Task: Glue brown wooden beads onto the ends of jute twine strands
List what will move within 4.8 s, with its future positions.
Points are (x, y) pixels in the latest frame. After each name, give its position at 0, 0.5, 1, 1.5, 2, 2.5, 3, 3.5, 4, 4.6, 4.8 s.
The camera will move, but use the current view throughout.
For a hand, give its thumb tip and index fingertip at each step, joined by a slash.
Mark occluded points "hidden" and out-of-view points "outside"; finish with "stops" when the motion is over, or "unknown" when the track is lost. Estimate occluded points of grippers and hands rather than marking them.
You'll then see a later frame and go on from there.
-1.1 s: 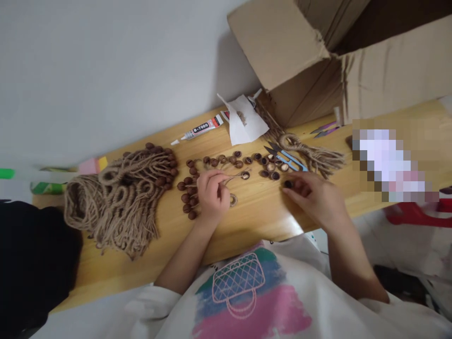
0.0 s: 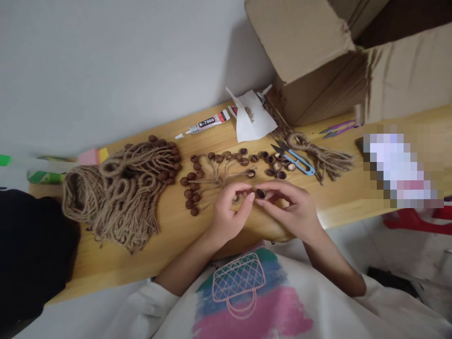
B-7000 glue tube: (208, 122) (208, 122) (208, 122) (208, 122) (208, 122) (208, 122) (199, 129) (149, 105) hidden (210, 135) (231, 151)
small white glue cap: (179, 137) (179, 137) (179, 137) (179, 137) (179, 137) (179, 137) (178, 139) hidden hidden hidden (163, 288)
left hand: (250, 195)/(251, 189) (258, 194)/(256, 193) (258, 196)/(257, 190) (257, 200)/(256, 198) (261, 203)/(257, 195) (242, 189)/(247, 185) (203, 183)/(215, 175) (132, 128)/(117, 113) unknown
right hand: (259, 200)/(256, 188) (258, 202)/(254, 189) (259, 199)/(250, 187) (273, 198)/(268, 193) (274, 205)/(278, 211) (265, 169)/(269, 176) (198, 136)/(195, 127) (150, 114)/(47, 61) unknown

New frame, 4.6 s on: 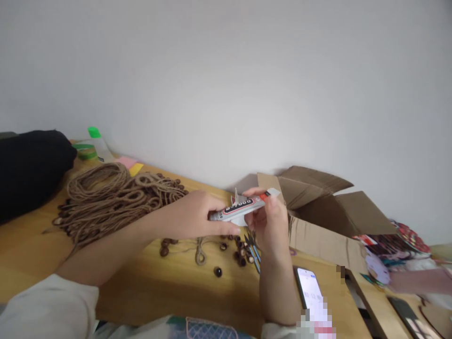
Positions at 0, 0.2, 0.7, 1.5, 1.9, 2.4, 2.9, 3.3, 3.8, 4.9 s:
B-7000 glue tube: (239, 206) (238, 216) (231, 223) (250, 241) (249, 240) (251, 238) (245, 241) (246, 241) (254, 236) (253, 238)
small white glue cap: hidden (198, 247) (200, 248) (215, 247) (218, 240) (209, 220) (208, 199) stops
brown bead half on twine strand: (223, 247) (223, 247) (223, 247) (223, 247) (223, 247) (223, 247) (223, 247) (223, 247) (223, 247) (216, 240)
left hand: (238, 232)/(214, 229) (233, 248)/(230, 243) (222, 238)/(214, 256) (219, 252)/(214, 249) (220, 242)/(215, 242) (212, 221)/(209, 222) (209, 201)/(206, 201) (210, 201)/(206, 200) (214, 242)/(215, 242) (217, 240)/(219, 238)
right hand: (269, 194)/(245, 197) (257, 190)/(243, 205) (248, 201)/(237, 212) (264, 226)/(248, 236) (265, 225)/(249, 236) (267, 224)/(252, 233) (263, 227)/(245, 237) (263, 225)/(247, 236) (271, 227)/(255, 232) (264, 225)/(251, 233)

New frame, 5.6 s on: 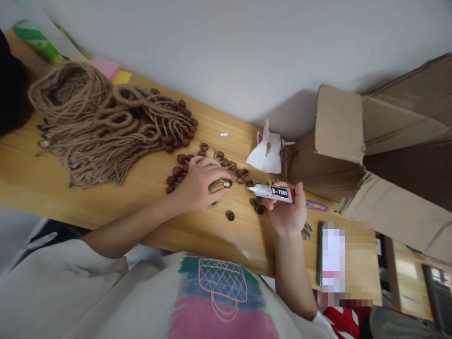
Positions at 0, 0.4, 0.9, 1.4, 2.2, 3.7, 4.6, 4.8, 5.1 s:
B-7000 glue tube: (278, 192) (271, 195) (272, 191) (259, 185) (261, 183) (266, 199) stops
brown bead half on twine strand: (227, 184) (231, 193) (230, 195) (232, 198) (230, 189) stops
left hand: (228, 185)/(229, 182) (232, 194)/(234, 189) (232, 198)/(233, 193) (235, 201)/(236, 195) (231, 191)/(234, 186) (233, 193)/(232, 185) stops
right hand: (302, 182)/(277, 187) (282, 182)/(273, 188) (284, 180)/(275, 186) (276, 178)/(261, 184) (280, 178)/(262, 184) (290, 188)/(267, 193) (285, 188)/(266, 192) (288, 189)/(267, 193) (282, 190)/(265, 192)

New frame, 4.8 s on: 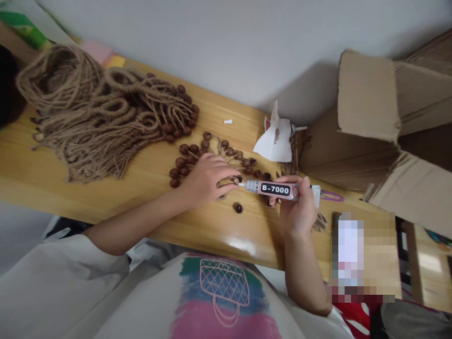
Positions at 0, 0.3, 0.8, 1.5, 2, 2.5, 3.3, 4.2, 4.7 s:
B-7000 glue tube: (277, 189) (276, 188) (276, 188) (289, 188) (273, 205) (265, 203) stops
right hand: (304, 176)/(278, 182) (296, 178)/(276, 181) (296, 178)/(276, 182) (314, 182)/(293, 182) (295, 206)/(275, 203) (289, 202)/(269, 198) stops

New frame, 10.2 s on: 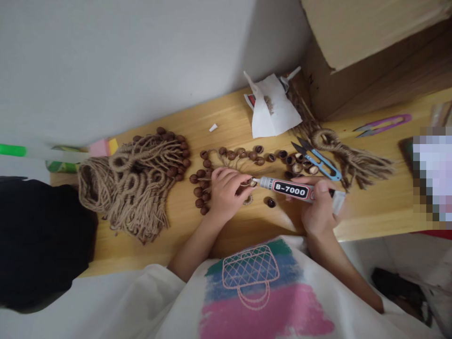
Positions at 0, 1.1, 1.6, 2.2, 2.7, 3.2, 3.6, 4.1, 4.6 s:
right hand: (318, 180)/(294, 182) (322, 180)/(298, 181) (321, 179)/(298, 182) (324, 178)/(301, 182) (322, 178)/(299, 182) (323, 178)/(302, 183) stops

